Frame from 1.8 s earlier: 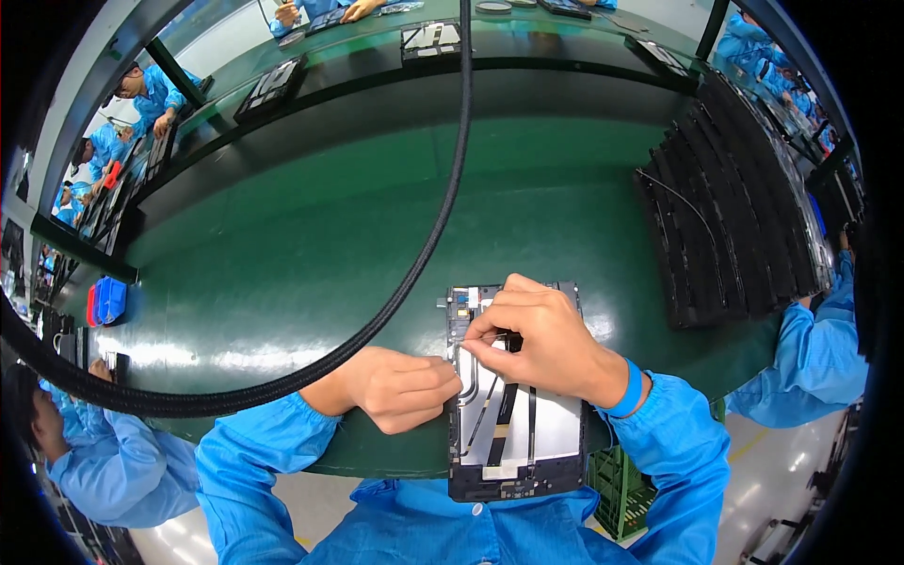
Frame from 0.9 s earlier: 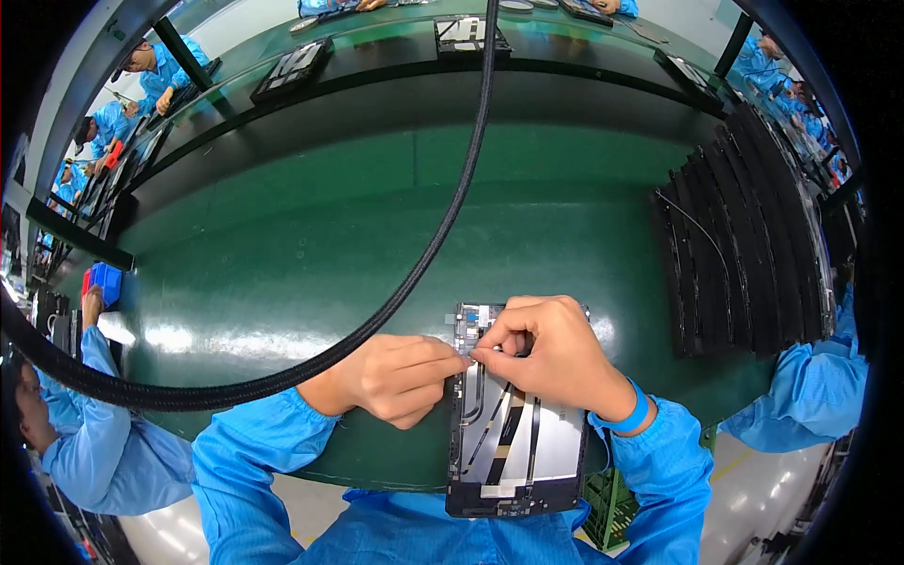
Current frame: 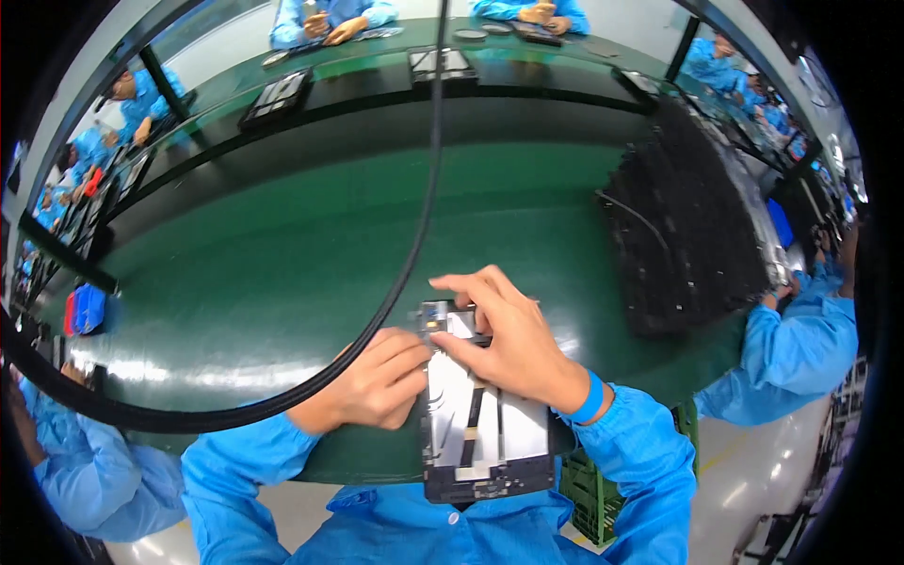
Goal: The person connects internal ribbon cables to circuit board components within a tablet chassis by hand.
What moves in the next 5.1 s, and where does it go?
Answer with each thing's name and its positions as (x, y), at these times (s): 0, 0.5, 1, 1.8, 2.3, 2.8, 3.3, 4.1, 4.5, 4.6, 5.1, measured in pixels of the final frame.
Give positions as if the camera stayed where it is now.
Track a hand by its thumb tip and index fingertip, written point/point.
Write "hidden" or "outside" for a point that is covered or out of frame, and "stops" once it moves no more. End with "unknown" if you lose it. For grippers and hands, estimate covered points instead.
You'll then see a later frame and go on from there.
open tablet chassis on black foam pad: (484, 403) (441, 276) (346, 147) (325, 154) stops
open tablet chassis on black foam pad: (734, 184) (734, 184) (738, 162) (443, 415) (462, 406) (474, 394) (489, 380) (496, 360) (509, 357) (508, 354) (522, 349)
left hand: (402, 396)/(413, 381) (452, 372)/(488, 336) (377, 232)/(393, 190) (384, 363)/(397, 295) (400, 384)/(433, 314) (414, 378)/(448, 309) (435, 370)/(463, 308) (447, 371)/(459, 350) (466, 378)/(467, 354) (469, 375)/(468, 353) (489, 362)/(500, 344)
right hand: (446, 335)/(444, 304) (735, 232)/(749, 182) (728, 291)/(781, 148) (454, 370)/(448, 332) (454, 350)/(455, 338) (467, 345)/(471, 332) (492, 357)/(496, 345) (499, 346)/(504, 333) (509, 342)/(515, 332) (509, 339)/(516, 328) (548, 314)/(553, 306)

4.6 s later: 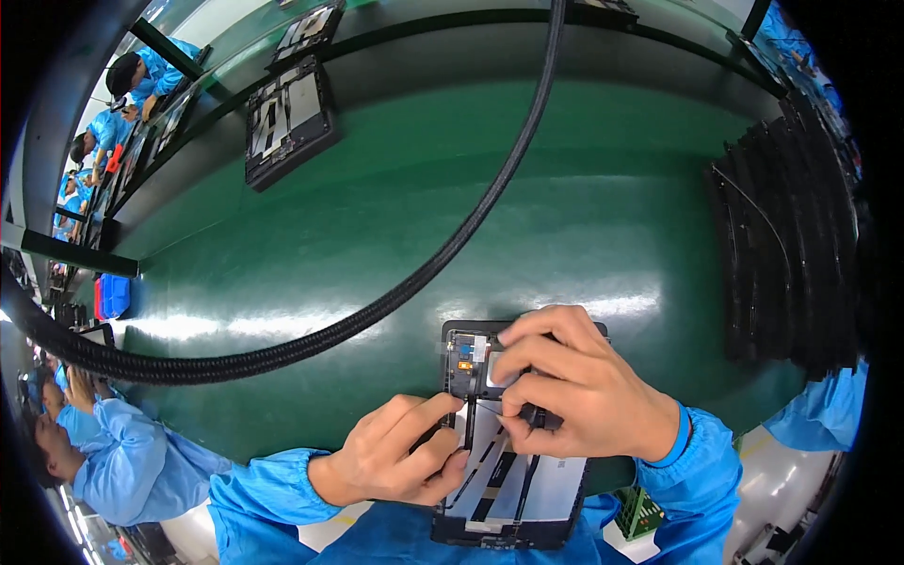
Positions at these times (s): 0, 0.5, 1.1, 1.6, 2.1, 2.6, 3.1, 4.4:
open tablet chassis on black foam pad: (516, 431) (537, 434) (560, 438) (575, 438) (568, 434) (570, 436) (566, 437) (564, 440)
left hand: (455, 448)/(450, 434) (481, 444)/(502, 426) (542, 467)/(573, 444) (575, 472)/(612, 435) (569, 465)/(605, 433) (571, 467)/(601, 439) (570, 464)/(598, 438) (590, 457)/(591, 429)
right hand: (518, 421)/(530, 411) (583, 402)/(593, 393) (634, 413)/(647, 385) (645, 412)/(651, 387) (643, 408)/(643, 385) (648, 401)/(649, 377) (599, 357)/(608, 342) (629, 399)/(575, 302)

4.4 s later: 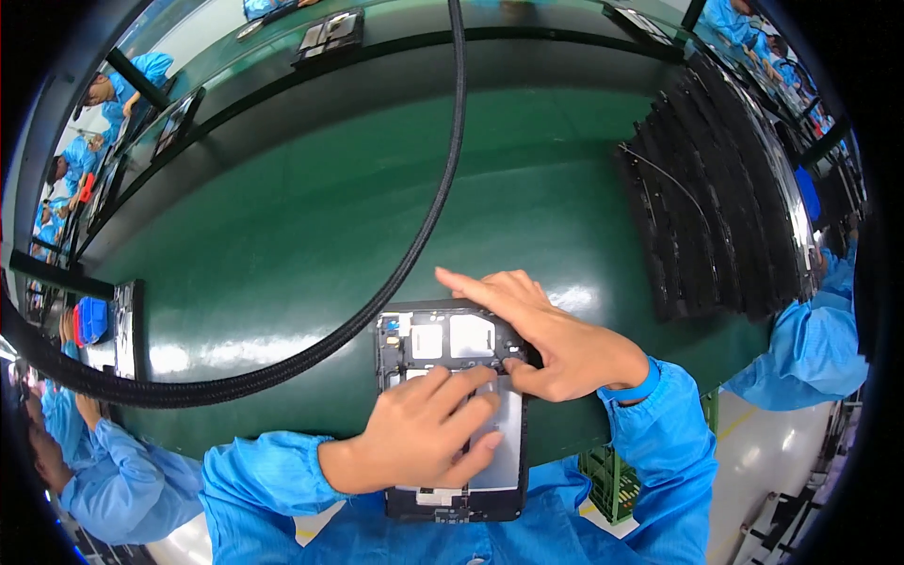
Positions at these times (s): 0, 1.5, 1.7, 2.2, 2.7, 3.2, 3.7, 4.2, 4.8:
left hand: (485, 429)/(479, 401) (391, 486)/(376, 476) (390, 486)/(376, 475) (391, 487)/(384, 473) (383, 464)/(378, 448) (371, 441)/(370, 427) (366, 435)/(365, 424) (366, 415)/(366, 405) (366, 395)/(368, 385)
right hand: (521, 373)/(445, 284) (441, 434)/(417, 434) (438, 434)/(417, 435) (448, 424)/(428, 415) (430, 409)/(420, 403) (422, 390)/(415, 388) (412, 379)/(404, 375) (404, 374)/(404, 370) (411, 347)/(407, 340)

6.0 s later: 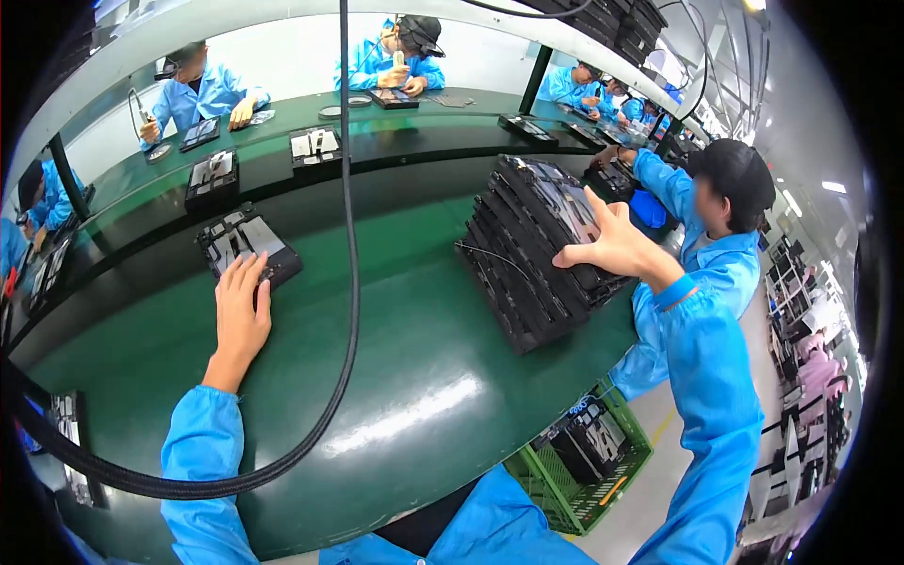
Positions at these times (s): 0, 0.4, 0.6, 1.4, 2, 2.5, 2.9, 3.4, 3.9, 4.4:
open tablet chassis on black foam pad: (558, 209) (482, 294) (389, 402) (394, 471) (393, 458) (412, 445) (426, 439) (445, 428) (464, 423) (475, 421)
left hand: (265, 292)/(270, 263) (326, 461)/(290, 405) (330, 412)/(295, 353) (339, 469)/(349, 384) (345, 468)/(362, 383) (354, 472)/(364, 427) (385, 472)/(377, 452) (407, 446)/(437, 434) (472, 468)/(505, 423) (485, 444)/(498, 413)
right hand: (558, 266)/(590, 192) (512, 418)/(538, 280) (400, 491)/(414, 391) (371, 427)/(367, 412) (403, 441)/(400, 429) (418, 439)/(420, 426) (423, 433)/(424, 420) (465, 402)/(458, 389) (496, 391)/(485, 371) (509, 385)/(491, 360)

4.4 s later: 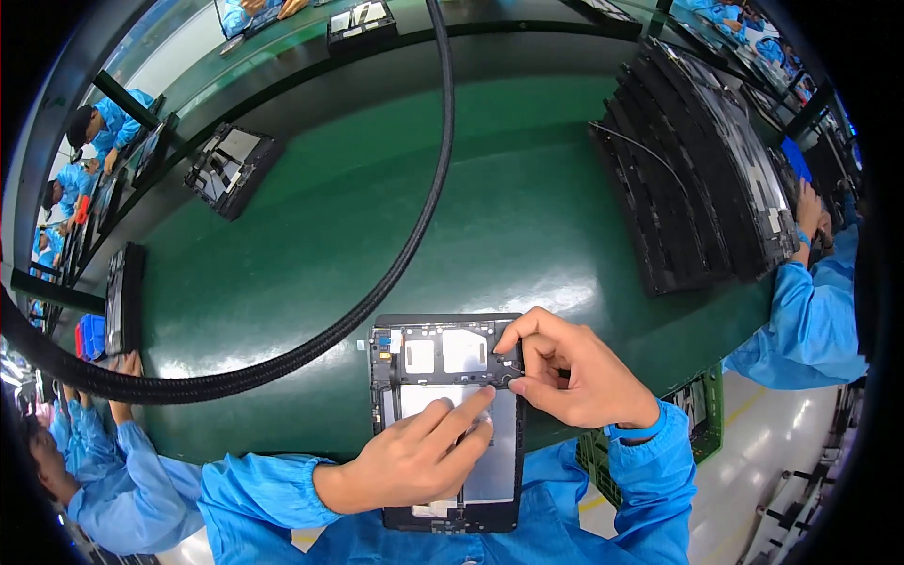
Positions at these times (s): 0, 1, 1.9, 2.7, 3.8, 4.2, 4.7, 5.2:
open tablet chassis on black foam pad: (448, 422) (478, 406) (474, 401) (457, 398) (456, 406) stops
left hand: (458, 445)/(484, 422) (498, 422)/(519, 401) (490, 406)/(496, 390) (478, 407)/(475, 398) (451, 387)/(468, 374) (390, 480)/(392, 470) (391, 480)/(387, 462) (384, 455)/(383, 439)
right hand: (517, 389)/(503, 349) (522, 339)/(528, 321) (501, 333)/(495, 316) (498, 351)/(485, 319) (519, 385)/(487, 356) (439, 450)/(434, 435) (432, 414)/(425, 403) (430, 410)/(420, 400)

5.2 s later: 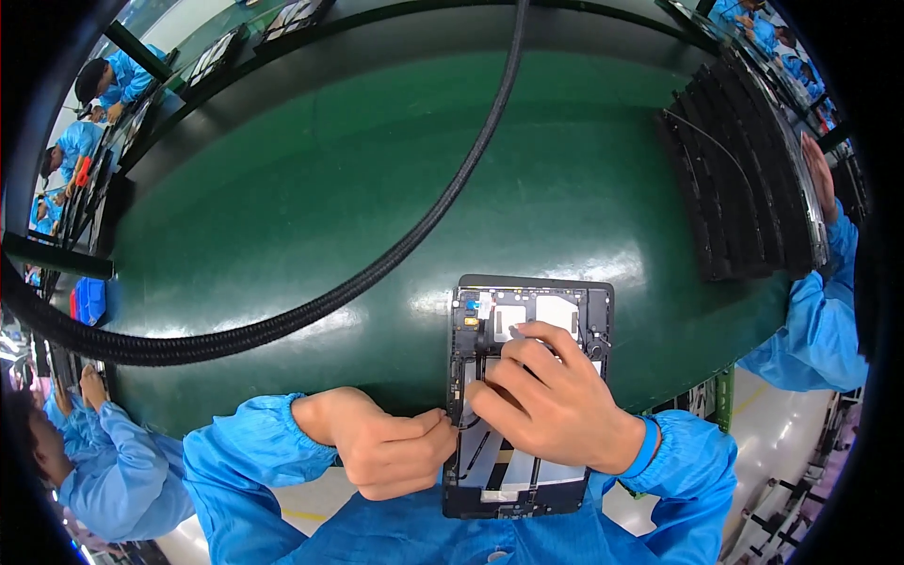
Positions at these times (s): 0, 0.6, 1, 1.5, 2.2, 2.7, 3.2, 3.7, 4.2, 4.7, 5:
open tablet chassis on black foam pad: (527, 395) (529, 392) (542, 388) (563, 382) (576, 370) (576, 372) (533, 380) (424, 114) (301, 65) (275, 77) (275, 77)
open tablet chassis on black foam pad: (788, 155) (788, 155) (788, 155) (788, 155) (788, 155) (788, 155) (788, 155) (788, 155) (777, 142) (605, 259) (528, 341)
left hand: (430, 455)/(430, 436) (430, 447)/(421, 433) (438, 445)/(431, 429) (447, 441)/(451, 418) (438, 369)/(434, 359) (440, 380)/(434, 368) (490, 520)/(541, 516) (415, 239)/(457, 209) (347, 166)/(370, 134) (477, 318)/(432, 198) (458, 305)/(459, 201)
right hand: (490, 402)/(482, 390) (482, 403)/(477, 391) (483, 400)/(484, 392) (487, 377)/(492, 372) (481, 335)/(477, 299) (484, 339)/(473, 297) (705, 247)/(723, 196) unknown

